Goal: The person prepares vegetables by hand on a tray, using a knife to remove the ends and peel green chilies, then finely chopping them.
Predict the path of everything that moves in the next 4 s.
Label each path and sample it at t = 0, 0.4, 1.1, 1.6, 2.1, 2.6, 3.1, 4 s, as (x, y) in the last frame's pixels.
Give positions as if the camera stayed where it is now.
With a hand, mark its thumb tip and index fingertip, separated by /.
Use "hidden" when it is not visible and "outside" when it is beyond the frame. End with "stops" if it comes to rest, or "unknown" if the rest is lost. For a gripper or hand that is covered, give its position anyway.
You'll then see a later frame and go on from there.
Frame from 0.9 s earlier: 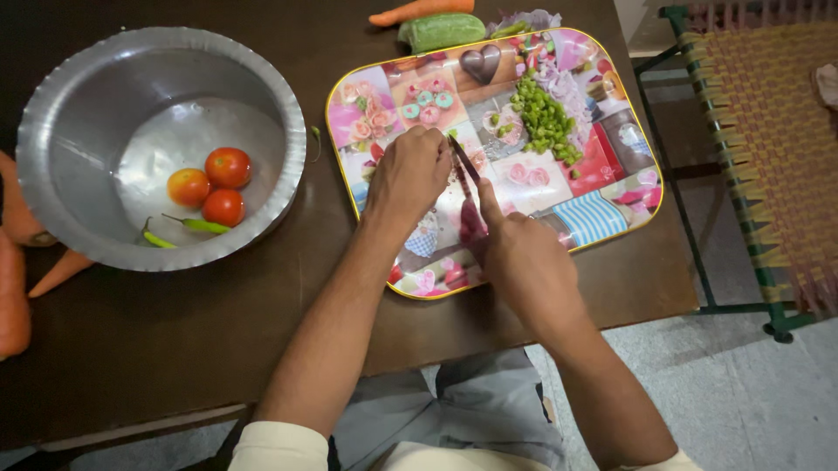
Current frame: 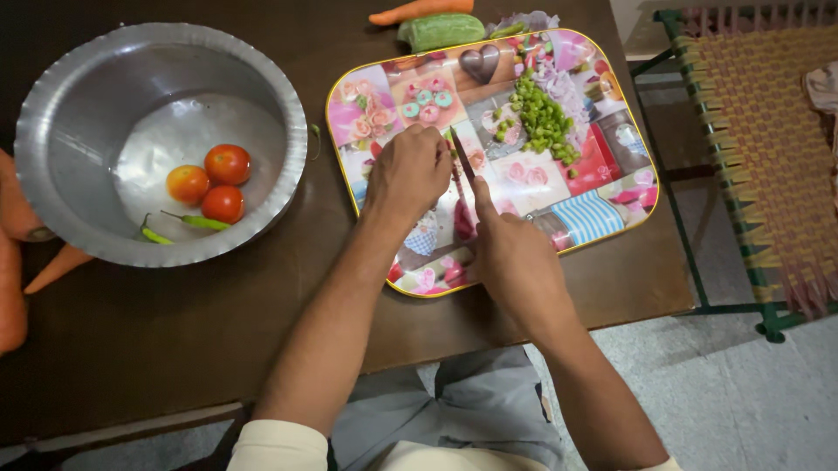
kitchen knife: (467, 167) (466, 166) (465, 169) (507, 162) (460, 164) (469, 167) (467, 174) (464, 180)
left hand: (442, 149)/(438, 150) (446, 151)/(440, 152) (447, 150)/(438, 153) (445, 145)/(433, 151) (444, 148)/(436, 152) (445, 145)/(436, 150) (448, 151)/(441, 152) (433, 138)/(424, 117)
right hand: (482, 248)/(485, 178) (480, 244)/(485, 179) (484, 256)/(481, 185) (502, 256)/(521, 178) (481, 258)/(477, 182) (491, 241)/(484, 180) (486, 252)/(483, 189) (492, 251)/(481, 192)

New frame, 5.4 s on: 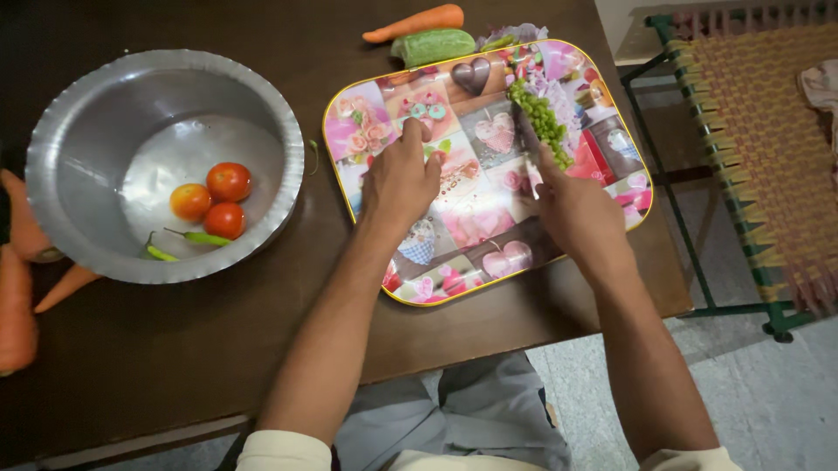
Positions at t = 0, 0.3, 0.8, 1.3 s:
kitchen knife: (530, 139) (550, 133) (450, 78) (428, 58)
pile of chopped green chili: (542, 122) (526, 120) (521, 113) (521, 113)
left hand: (439, 156)/(422, 134) (439, 156)/(423, 134) (433, 148)/(425, 149) (435, 159)/(433, 164)
right hand: (539, 190)/(539, 145) (557, 186)/(564, 143) (453, 120)/(448, 127) (414, 122)/(427, 106)

